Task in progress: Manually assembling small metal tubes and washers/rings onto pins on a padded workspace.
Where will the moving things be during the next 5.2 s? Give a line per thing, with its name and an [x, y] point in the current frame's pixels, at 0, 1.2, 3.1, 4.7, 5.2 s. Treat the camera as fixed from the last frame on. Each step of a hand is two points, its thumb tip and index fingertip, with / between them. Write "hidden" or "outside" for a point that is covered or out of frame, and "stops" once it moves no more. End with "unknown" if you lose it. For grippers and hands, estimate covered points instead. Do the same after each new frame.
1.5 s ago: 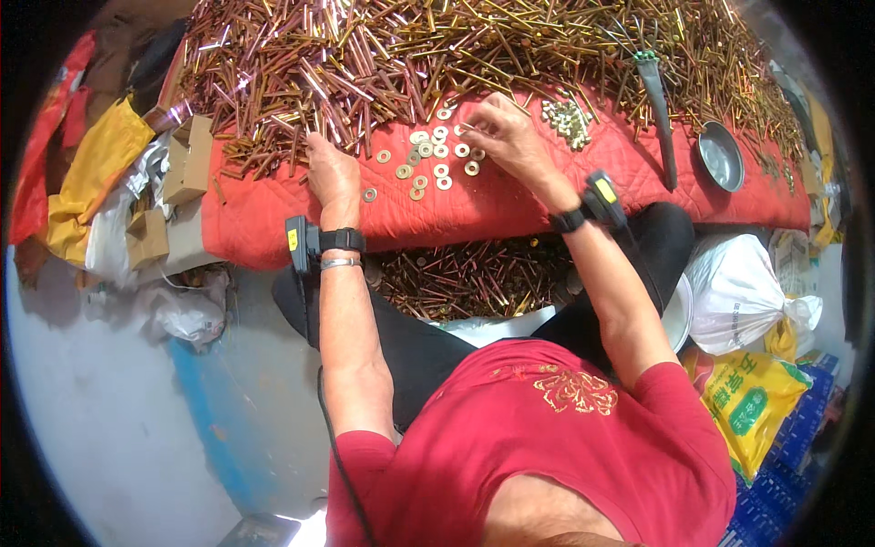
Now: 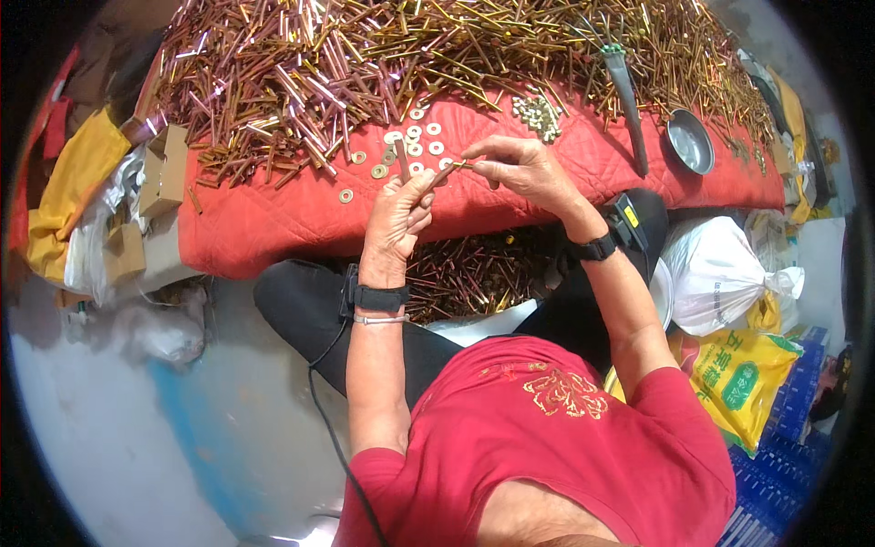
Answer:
copper-colored metal tube: [436, 179] [418, 180] [450, 209] [448, 208] [463, 220]
copper-colored metal tube: [402, 161] hidden [422, 186] [418, 185] [435, 202]
gold threaded bolt: [466, 165] [442, 182] [460, 198] [459, 195] [473, 211]
left hand: [424, 172]/[437, 176] [435, 164]/[448, 160] [445, 199]/[455, 204] [441, 196]/[453, 199] [455, 210]/[466, 216]
right hand: [477, 168]/[468, 161] [466, 136]/[458, 130] [470, 174]/[455, 148] [459, 172]/[452, 146] [465, 168]/[455, 143]

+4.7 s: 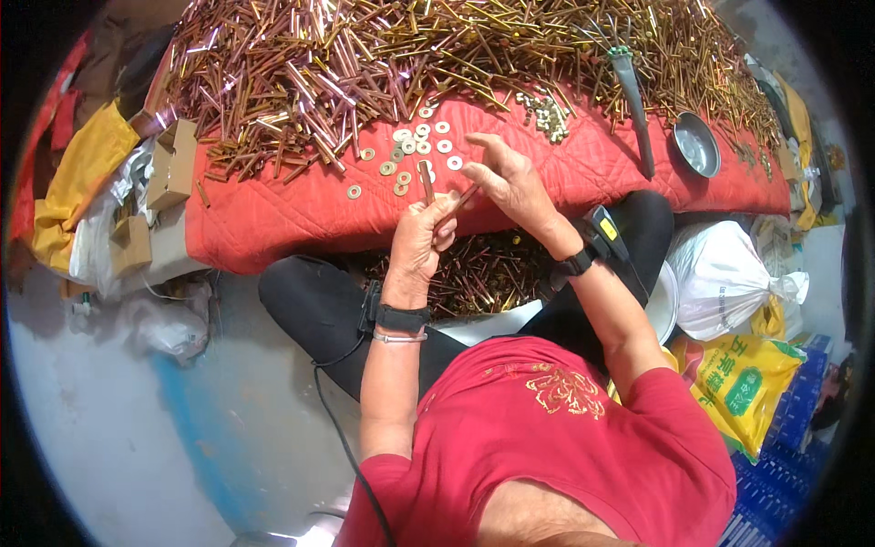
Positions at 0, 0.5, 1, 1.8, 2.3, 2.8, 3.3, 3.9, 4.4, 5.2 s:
copper-colored metal tube: [455, 206] [470, 219] hidden hidden hidden hidden hidden hidden hidden hidden
copper-colored metal tube: [427, 183] [443, 200] [446, 154] [397, 189] [413, 186] [442, 189] [461, 213] [436, 190] [446, 193] [461, 204]
gold threaded bolt: [466, 194] [480, 210] hidden hidden hidden hidden hidden hidden hidden hidden
gold threaded bolt: hidden hidden hidden [462, 168] [460, 168] [471, 174] [482, 211] [440, 191] [452, 174] [472, 195]
flat metal washer: [454, 163] [454, 163] [454, 163] [451, 170] [466, 185] [464, 174] [485, 213] [451, 198] hidden hidden
left hand: [449, 194]/[461, 198] [462, 208]/[473, 215] [444, 160]/[440, 146] [381, 182]/[405, 179] [406, 185]/[409, 174] [430, 193]/[437, 184] [451, 209]/[459, 204] [411, 173]/[430, 176] [438, 187]/[445, 185] [458, 205]/[458, 208]
right hand: [467, 171]/[460, 145] [473, 167]/[463, 143] [505, 101]/[510, 100] [473, 171]/[469, 168] [468, 173]/[461, 167] [484, 179]/[471, 167] [497, 202]/[484, 196] [528, 119]/[524, 112] [485, 153]/[488, 150] [483, 180]/[483, 180]

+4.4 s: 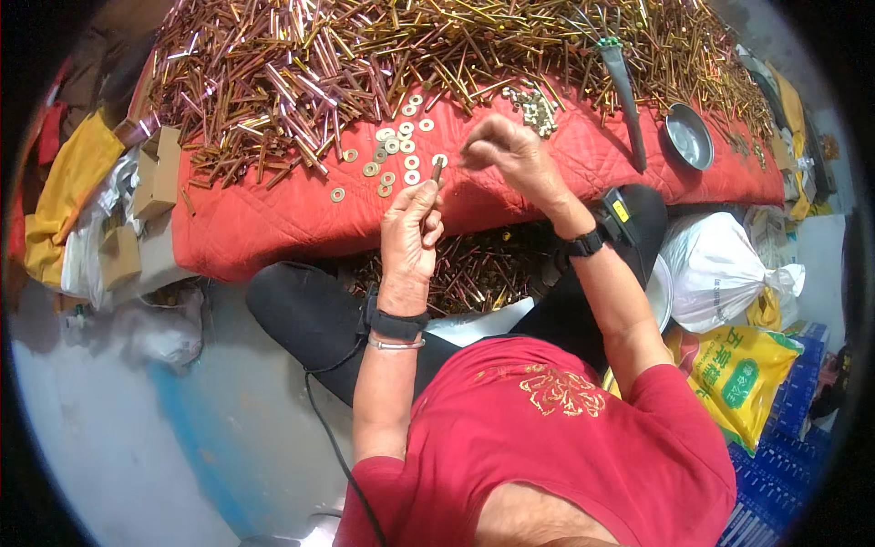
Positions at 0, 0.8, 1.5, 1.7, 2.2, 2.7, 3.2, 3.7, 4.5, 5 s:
copper-colored metal tube: [432, 191] [448, 203] [446, 199] [450, 199] [445, 202] [441, 206] [444, 206] hidden hidden hidden
gold threaded bolt: [437, 172] [458, 194] [455, 189] [458, 190] [453, 194] [449, 196] [453, 197] hidden hidden hidden
copper-colored metal tube: hidden hidden hidden hidden hidden hidden hidden hidden [344, 177] [376, 177]
copper-colored metal tube: hidden hidden hidden hidden hidden hidden hidden hidden [340, 157] [356, 178]
gold threaded bolt: hidden hidden hidden hidden hidden hidden hidden hidden [469, 132] [455, 159]
left hand: [424, 186]/[431, 184] [444, 204]/[444, 208] [444, 203]/[442, 208] [443, 203]/[442, 208] [440, 205]/[441, 210] [438, 206]/[439, 209] [434, 213]/[436, 216] [328, 142]/[300, 148] [335, 159]/[346, 151] [367, 180]/[384, 174]
right hand: [471, 149]/[474, 146] [469, 178]/[470, 177] [461, 168]/[449, 136] [461, 171]/[448, 139] [453, 177]/[446, 143] [459, 180]/[445, 148] [459, 171]/[443, 164] [462, 85]/[467, 75] [474, 133]/[476, 124] [463, 161]/[458, 153]

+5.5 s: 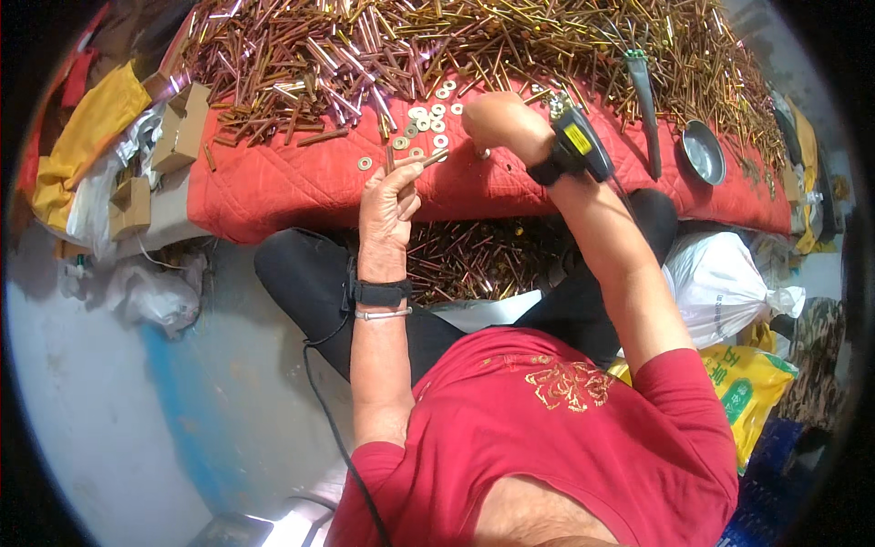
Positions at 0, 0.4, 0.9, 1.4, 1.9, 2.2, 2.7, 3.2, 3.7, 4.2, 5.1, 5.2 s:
flat metal washer: [484, 153] [482, 156] [476, 173] [455, 182] hidden hidden hidden hidden hidden hidden hidden hidden
copper-colored metal tube: [428, 161] [429, 158] [451, 171] [447, 165] [444, 181] [462, 173] [472, 187] [472, 186] [466, 188] [462, 189] [455, 196] [452, 195]
copper-colored metal tube: [390, 160] [386, 154] [412, 154] [425, 154] [423, 163] [432, 171] [446, 176] [441, 177] [440, 174] [438, 173] stops
gold threaded bolt: [480, 145] [490, 154] [479, 173] [444, 158] [454, 152] [471, 159] [484, 178] [486, 173] [478, 175] [475, 176] stops
left hand: [413, 167]/[414, 159] [409, 154]/[410, 155] [428, 155]/[430, 161] [431, 147]/[454, 155] [438, 160]/[459, 163] [452, 175]/[470, 180] [462, 184]/[476, 195] [463, 186]/[476, 197] [459, 183]/[476, 193] [456, 182]/[474, 193] [450, 183]/[468, 195] [448, 183]/[466, 195]
right hand: [484, 140]/[485, 137] [497, 152]/[486, 142] [486, 174]/[477, 166] [517, 118]/[512, 109] [512, 124]/[506, 113] [483, 150]/[478, 143] [488, 157]/[495, 170] [496, 159]/[499, 180] [488, 149]/[481, 123] [484, 155]/[479, 121] [479, 154]/[467, 128] [479, 149]/[467, 128]

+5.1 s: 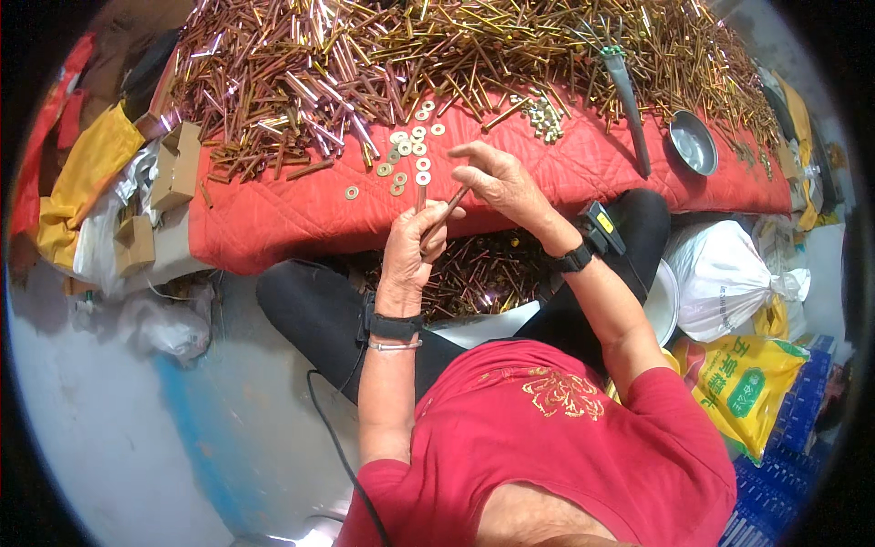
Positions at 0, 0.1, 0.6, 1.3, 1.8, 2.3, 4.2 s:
copper-colored metal tube: [421, 198] [418, 197] [384, 179] [365, 184] [351, 188] [357, 183] [424, 193]
copper-colored metal tube: hidden hidden hidden [335, 146] [388, 191] [393, 191] [443, 204]
gold threaded bolt: [505, 115] [505, 115] [494, 121] [478, 151] [458, 162] [436, 175] [448, 184]
left hand: [437, 205]/[456, 215] [435, 204]/[454, 214] [402, 179]/[399, 188] [352, 139]/[353, 147] [363, 192]/[372, 183] [347, 185]/[372, 190] [434, 195]/[447, 205]
right hand: [463, 173]/[449, 148] [463, 168]/[449, 148] [495, 125]/[494, 123] [494, 156]/[487, 148] [439, 175]/[433, 171] [448, 180]/[435, 170] [459, 167]/[451, 163]

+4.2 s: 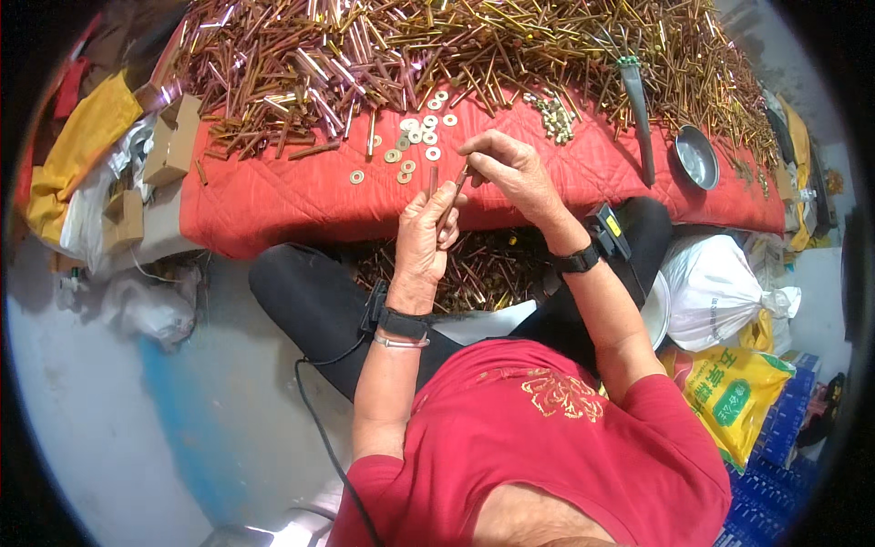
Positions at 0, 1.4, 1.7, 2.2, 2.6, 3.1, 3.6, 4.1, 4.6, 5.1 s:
copper-colored metal tube: [433, 183] [453, 201] [455, 199] [454, 214] [451, 217] [452, 214] [448, 207] [453, 215] stops
copper-colored metal tube: [453, 196] [473, 206] [469, 221] [470, 239] [482, 227] [480, 218] [466, 223] [479, 222] stops
gold threaded bolt: [462, 175] [483, 198] [484, 209] [486, 226] [493, 220] [489, 211] [479, 207] [488, 214] stops
left hand: [444, 185]/[456, 197] [472, 202]/[468, 220] [460, 208]/[466, 234] [459, 225]/[463, 254] [470, 221]/[469, 245] [470, 218]/[471, 238] [455, 216]/[464, 238] [476, 222]/[471, 239] [465, 216]/[468, 239] [466, 219]/[470, 240]
right hand: [472, 159]/[465, 155] [491, 186]/[492, 187] [495, 200]/[501, 195] [502, 225]/[503, 219] [507, 223]/[508, 213] [495, 200]/[497, 215] [492, 201]/[492, 196] [490, 193]/[500, 213] [489, 201]/[512, 229] [481, 183]/[467, 156]

